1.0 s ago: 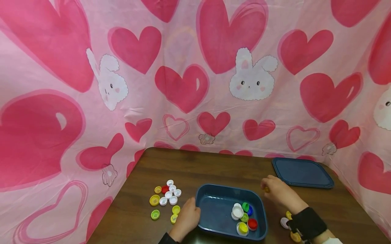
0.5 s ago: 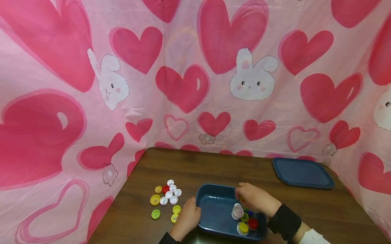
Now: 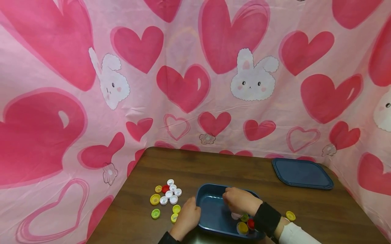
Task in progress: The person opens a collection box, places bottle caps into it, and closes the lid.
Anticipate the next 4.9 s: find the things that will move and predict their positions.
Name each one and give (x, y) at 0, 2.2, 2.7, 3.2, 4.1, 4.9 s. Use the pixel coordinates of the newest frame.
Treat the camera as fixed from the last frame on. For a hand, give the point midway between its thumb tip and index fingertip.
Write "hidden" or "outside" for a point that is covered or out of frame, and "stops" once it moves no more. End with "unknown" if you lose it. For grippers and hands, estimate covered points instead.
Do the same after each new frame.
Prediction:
small golden bottle cap: (290, 216) (290, 216) (290, 216) (286, 209) (280, 197) (230, 203)
right hand: (227, 208) (285, 206) (287, 216) unknown

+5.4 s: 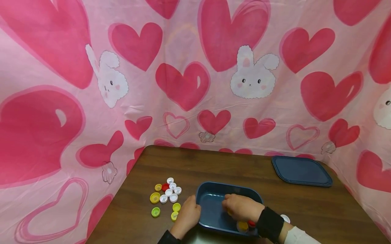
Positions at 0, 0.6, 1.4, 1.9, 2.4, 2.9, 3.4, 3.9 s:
white bottle cap: (285, 219) (285, 219) (285, 219) (283, 219) (282, 218) (267, 200) (236, 211) (235, 215)
right hand: (226, 217) (238, 199) (274, 209) (275, 223) (278, 221) (261, 207) (235, 215) (231, 221)

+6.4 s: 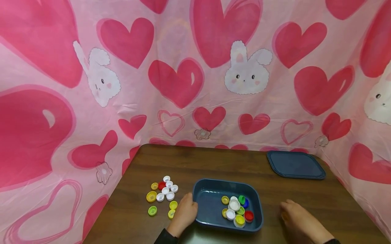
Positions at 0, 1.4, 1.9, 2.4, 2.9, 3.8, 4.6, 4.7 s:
small golden bottle cap: (284, 216) hidden (219, 204) stops
right hand: (280, 218) (212, 204) (217, 200) (233, 190) (249, 192) (254, 201) stops

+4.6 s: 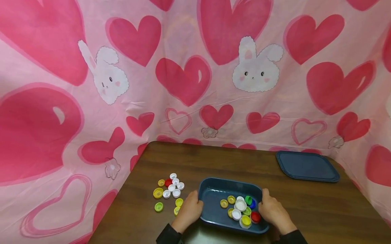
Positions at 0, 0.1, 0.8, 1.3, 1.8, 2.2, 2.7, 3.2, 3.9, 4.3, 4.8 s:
left hand: (198, 198) (198, 198) (190, 188) (176, 176) (176, 175) (176, 176) (175, 177) (189, 176) (222, 209) (225, 220) (224, 221)

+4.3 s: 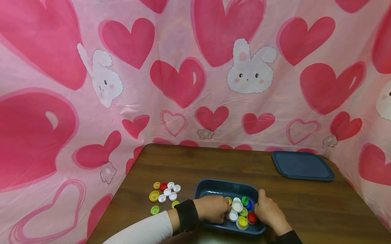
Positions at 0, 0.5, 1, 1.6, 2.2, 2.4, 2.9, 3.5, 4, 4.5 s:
small golden bottle cap: (157, 185) (157, 185) (157, 185) (158, 185) (158, 185) (158, 184) (169, 183) (183, 180) (211, 194) hidden
left hand: (222, 221) (220, 223) (203, 187) (163, 183) (157, 188) (157, 189) (155, 189) (181, 186) (210, 197) (223, 206)

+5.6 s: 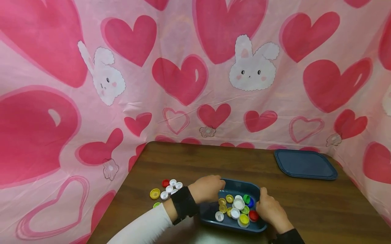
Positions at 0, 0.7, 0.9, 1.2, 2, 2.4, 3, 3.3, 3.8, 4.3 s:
large yellow bottle cap: (155, 193) (155, 193) (155, 193) (155, 193) (157, 192) (158, 190) (187, 178) (207, 180) hidden hidden
left hand: (218, 198) (172, 179) (164, 184) (157, 190) (155, 197) (155, 196) (185, 183) (205, 185) (222, 196) (224, 199)

